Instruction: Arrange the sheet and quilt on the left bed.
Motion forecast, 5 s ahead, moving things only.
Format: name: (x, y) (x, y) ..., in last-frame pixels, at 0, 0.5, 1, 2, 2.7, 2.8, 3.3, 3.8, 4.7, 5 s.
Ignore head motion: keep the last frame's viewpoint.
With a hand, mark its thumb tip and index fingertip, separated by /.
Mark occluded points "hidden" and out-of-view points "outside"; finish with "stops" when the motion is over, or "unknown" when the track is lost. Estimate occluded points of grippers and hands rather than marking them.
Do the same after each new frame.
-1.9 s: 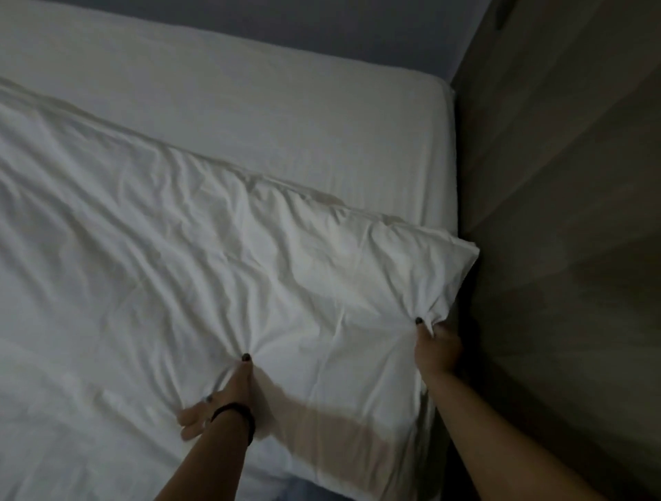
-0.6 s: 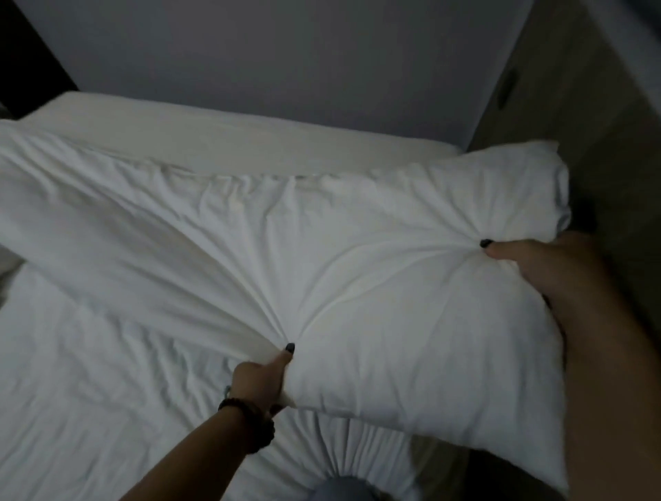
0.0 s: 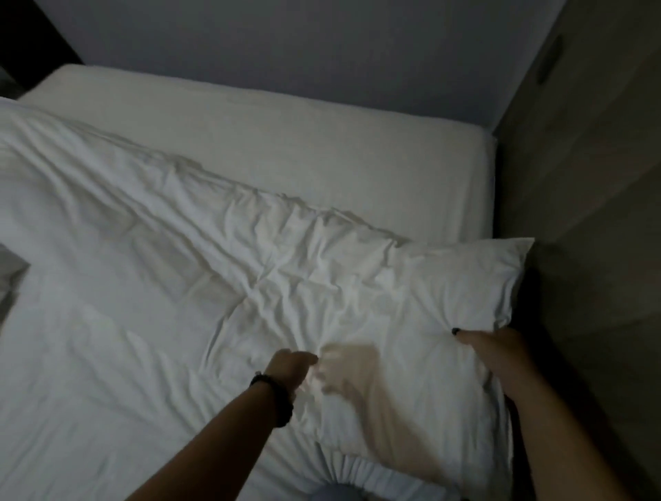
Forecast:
white quilt: (258, 289) (251, 268) (88, 258) (35, 192) (77, 242) (30, 221) outside (18, 172) (13, 179) (29, 183)
left hand: (316, 359)/(306, 356) (404, 251)/(395, 256) (315, 261)/(314, 261) (280, 236)/(297, 251) (283, 274)/(293, 259) (254, 254)/(262, 244) (58, 151)/(56, 124) (101, 231)/(67, 225) (83, 294)/(105, 243) (102, 320)/(125, 255)
right hand: (452, 331)/(474, 326) (399, 306)/(406, 297) (292, 317)/(315, 299) (242, 282)/(246, 285) (285, 370)/(288, 359) (249, 346)/(255, 338) (64, 250)/(99, 226) (202, 289)/(226, 312) (190, 262)/(230, 291) (189, 267)/(206, 289)

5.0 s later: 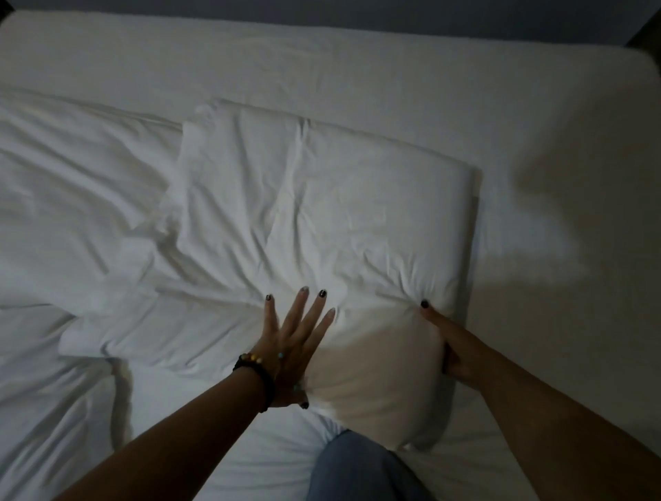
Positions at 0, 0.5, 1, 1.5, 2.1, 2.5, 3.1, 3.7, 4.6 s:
white quilt: (227, 238) (312, 237) outside outside (466, 242) (466, 242) outside outside (524, 274)
left hand: (314, 400)/(328, 306) (373, 342)/(373, 278) outside (566, 329)/(468, 286) (373, 283)/(355, 269) (472, 265)/(419, 242) outside/(635, 298) outside (576, 339)/(548, 287)
right hand: (415, 304)/(407, 321) (442, 262)/(425, 279) outside outside (462, 355)/(464, 295) (564, 307)/(577, 277) outside outside outside

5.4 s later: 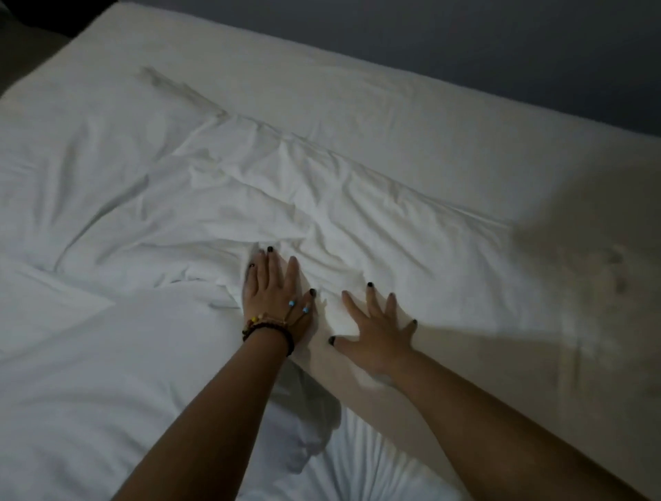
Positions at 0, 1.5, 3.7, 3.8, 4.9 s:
white quilt: (351, 263) (390, 233) hidden (458, 316) (457, 331)
white pillow: (114, 393) (114, 393) hidden (90, 391) (227, 282)
left hand: (313, 286)/(291, 251) (281, 270)/(305, 231) unknown
right hand: (331, 339)/(346, 291) (523, 220)/(480, 232) unknown

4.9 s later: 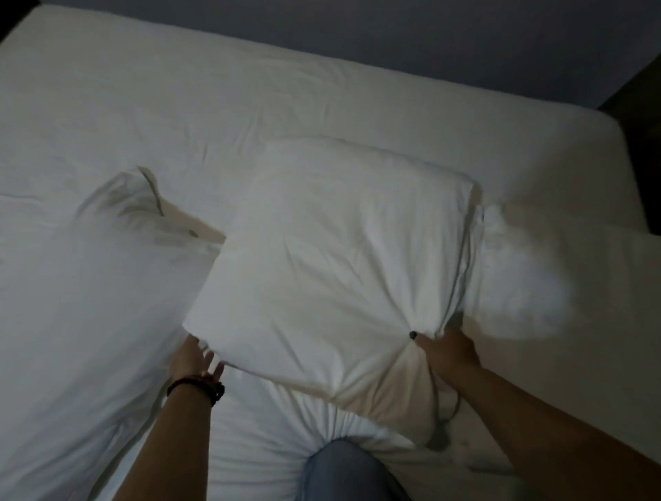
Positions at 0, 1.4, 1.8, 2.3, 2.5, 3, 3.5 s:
white quilt: (382, 279) (458, 312) outside outside outside outside outside
left hand: (204, 330)/(205, 330) (336, 307)/(332, 302) outside outside outside outside/(603, 326) (531, 403)/(495, 345)
right hand: (413, 334)/(435, 333) (452, 373)/(457, 375) unknown

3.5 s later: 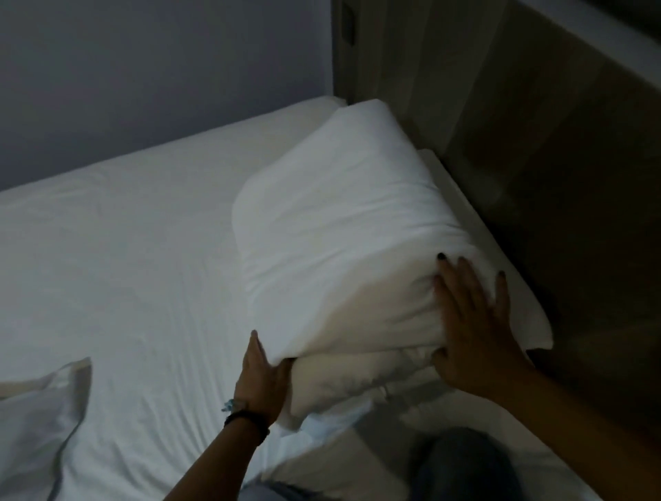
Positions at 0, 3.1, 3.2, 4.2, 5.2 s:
white quilt: (356, 253) hidden hidden (398, 222) (377, 258)

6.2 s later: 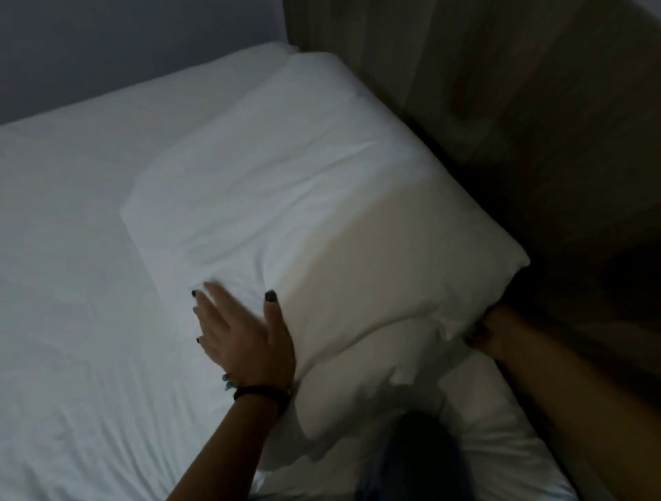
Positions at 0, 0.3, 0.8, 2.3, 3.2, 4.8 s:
white quilt: (325, 238) (324, 241) (310, 252) (227, 272) stops
left hand: (272, 291)/(213, 283) (340, 295)/(321, 240) (435, 279)/(424, 221) outside outside unknown
right hand: (441, 291)/(444, 314) (476, 311)/(459, 307) (452, 368)/(453, 363) outside outside unknown

